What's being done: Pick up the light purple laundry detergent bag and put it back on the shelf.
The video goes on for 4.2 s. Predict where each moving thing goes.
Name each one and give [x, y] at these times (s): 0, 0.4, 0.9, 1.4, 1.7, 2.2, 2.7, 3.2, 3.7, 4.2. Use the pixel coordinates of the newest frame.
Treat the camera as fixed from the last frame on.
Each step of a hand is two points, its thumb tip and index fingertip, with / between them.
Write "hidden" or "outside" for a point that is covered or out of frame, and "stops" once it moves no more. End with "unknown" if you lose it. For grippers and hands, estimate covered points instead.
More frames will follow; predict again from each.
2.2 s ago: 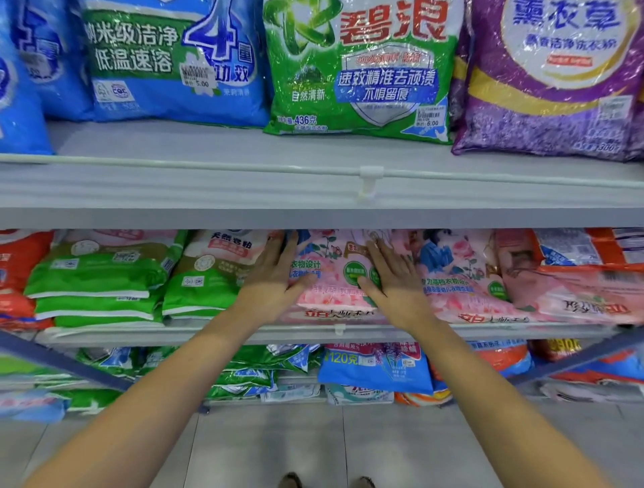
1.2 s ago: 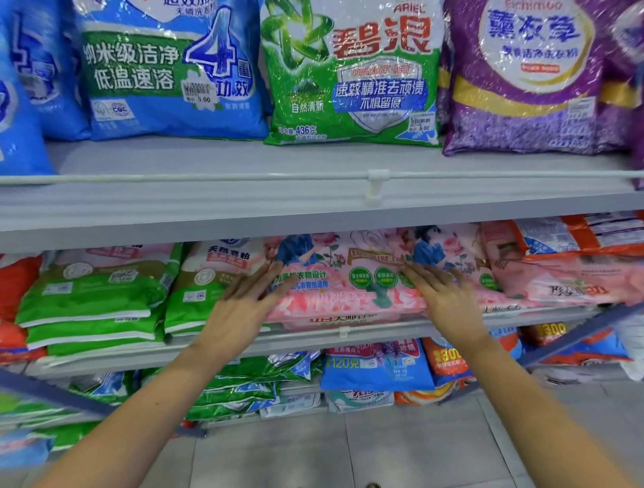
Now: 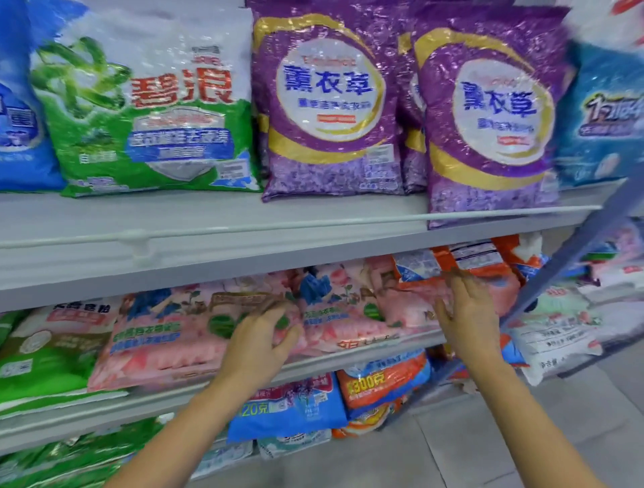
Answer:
orange Tide detergent bag: [453, 264] [464, 260] [477, 272] [480, 320] [436, 388] hidden hidden hidden hidden hidden
left hand: [299, 323]/[298, 305] [386, 301]/[385, 290] [401, 315]/[371, 261] [385, 320]/[362, 313] [356, 354]/[346, 324] [257, 415]/[207, 384] [51, 382]/outside unknown
right hand: [440, 305]/[448, 280] [435, 283]/[433, 259] [444, 276]/[441, 287] [456, 280]/[439, 286] [426, 314]/[388, 308] [350, 332]/[342, 341] [43, 383]/[60, 299] unknown

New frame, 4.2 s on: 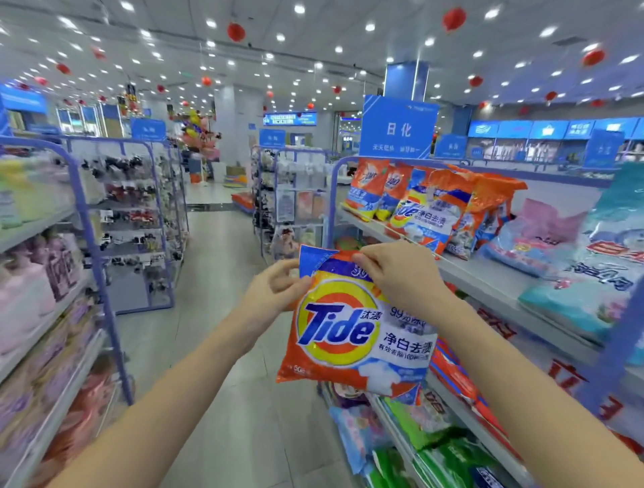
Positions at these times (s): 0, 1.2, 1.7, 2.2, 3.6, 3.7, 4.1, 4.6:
orange Tide detergent bag: [360, 327] [347, 203] [367, 190] [381, 195] [416, 209] [417, 210] [416, 212] [401, 205]
left hand: [316, 280]/[313, 265] [330, 204]/[337, 207] [344, 189]/[357, 193] [367, 189]/[375, 189] [405, 197]/[407, 199] [404, 193]/[409, 199] [401, 195]/[404, 200] [401, 199]/[400, 188]
right hand: [350, 248]/[375, 273] [347, 167]/[358, 165] [380, 195]/[391, 195] [400, 202]/[401, 196] [437, 207]/[443, 211] [439, 203]/[445, 208] [446, 201]/[452, 207] [413, 199]/[424, 188]

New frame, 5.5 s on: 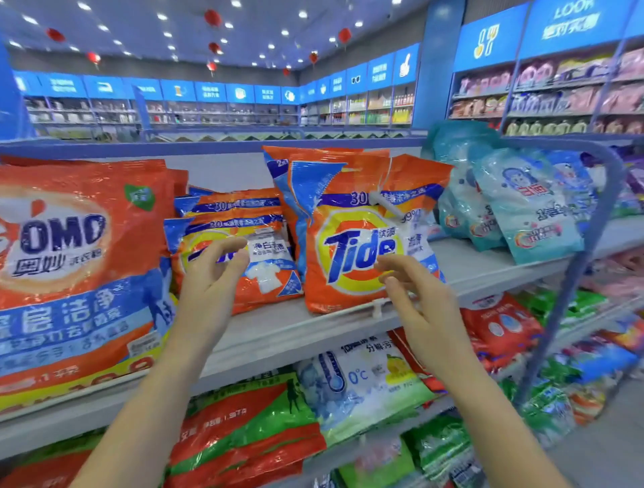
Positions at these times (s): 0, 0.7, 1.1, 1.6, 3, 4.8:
left hand: [251, 248]/[255, 239] [578, 370]/[614, 378] outside outside outside unknown
right hand: [381, 276]/[369, 261] outside outside outside outside unknown

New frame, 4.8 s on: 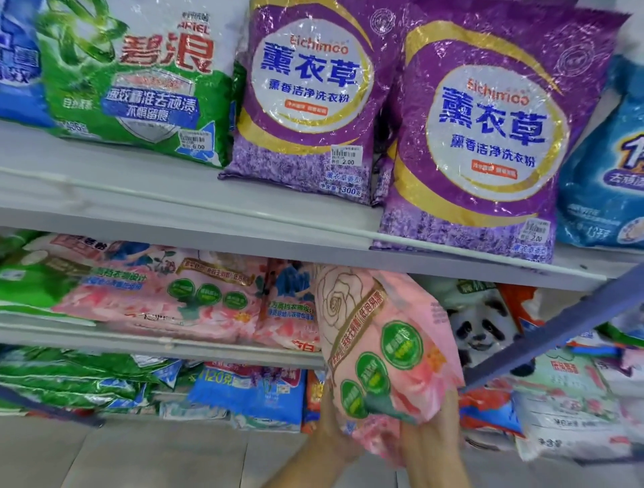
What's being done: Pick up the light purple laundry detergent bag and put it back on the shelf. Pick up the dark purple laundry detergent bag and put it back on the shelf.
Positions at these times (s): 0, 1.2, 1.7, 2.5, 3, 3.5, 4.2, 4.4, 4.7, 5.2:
pink floral detergent bag: hidden [337, 313] [338, 310] [338, 298] [343, 296] [341, 307] [337, 310] [339, 308] [328, 304] [328, 304]

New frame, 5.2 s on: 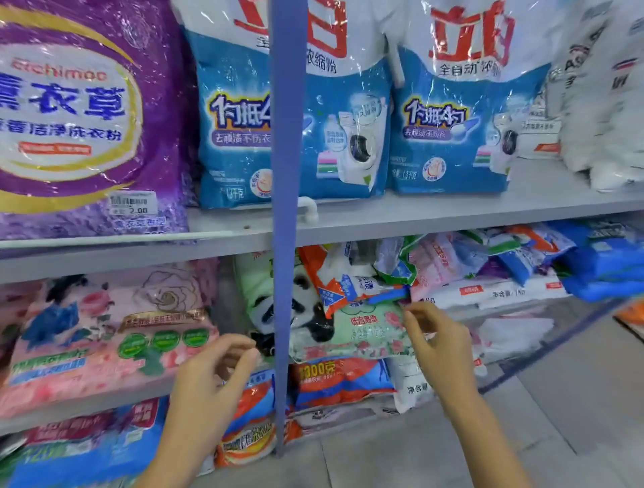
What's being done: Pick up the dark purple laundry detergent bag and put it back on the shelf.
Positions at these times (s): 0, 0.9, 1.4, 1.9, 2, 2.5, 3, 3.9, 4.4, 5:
green and white Ariel detergent bag: [392, 260] [405, 248] [421, 312] [415, 270] [415, 269] [125, 334] hidden outside outside outside
left hand: [255, 356]/[260, 355] [260, 334]/[273, 330] [426, 344]/[372, 322] [381, 262]/[367, 263] [377, 262]/[348, 243] outside unknown
right hand: [404, 314]/[401, 316] [384, 258]/[381, 254] [461, 249]/[466, 260] [481, 176]/[485, 220] [485, 174]/[495, 208] [262, 124]/[250, 213] outside outside outside outside

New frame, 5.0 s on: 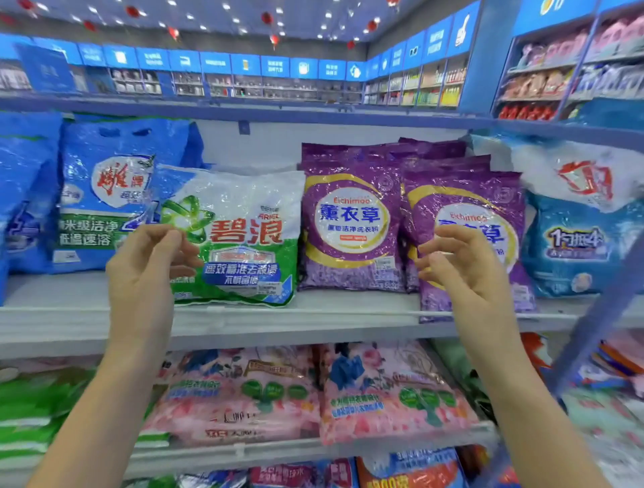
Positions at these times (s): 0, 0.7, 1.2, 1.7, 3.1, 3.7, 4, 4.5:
orange Tide detergent bag: [558, 362] [558, 362] [558, 362] [562, 355] outside outside hidden hidden
right hand: [428, 252]/[431, 233] outside outside outside outside unknown

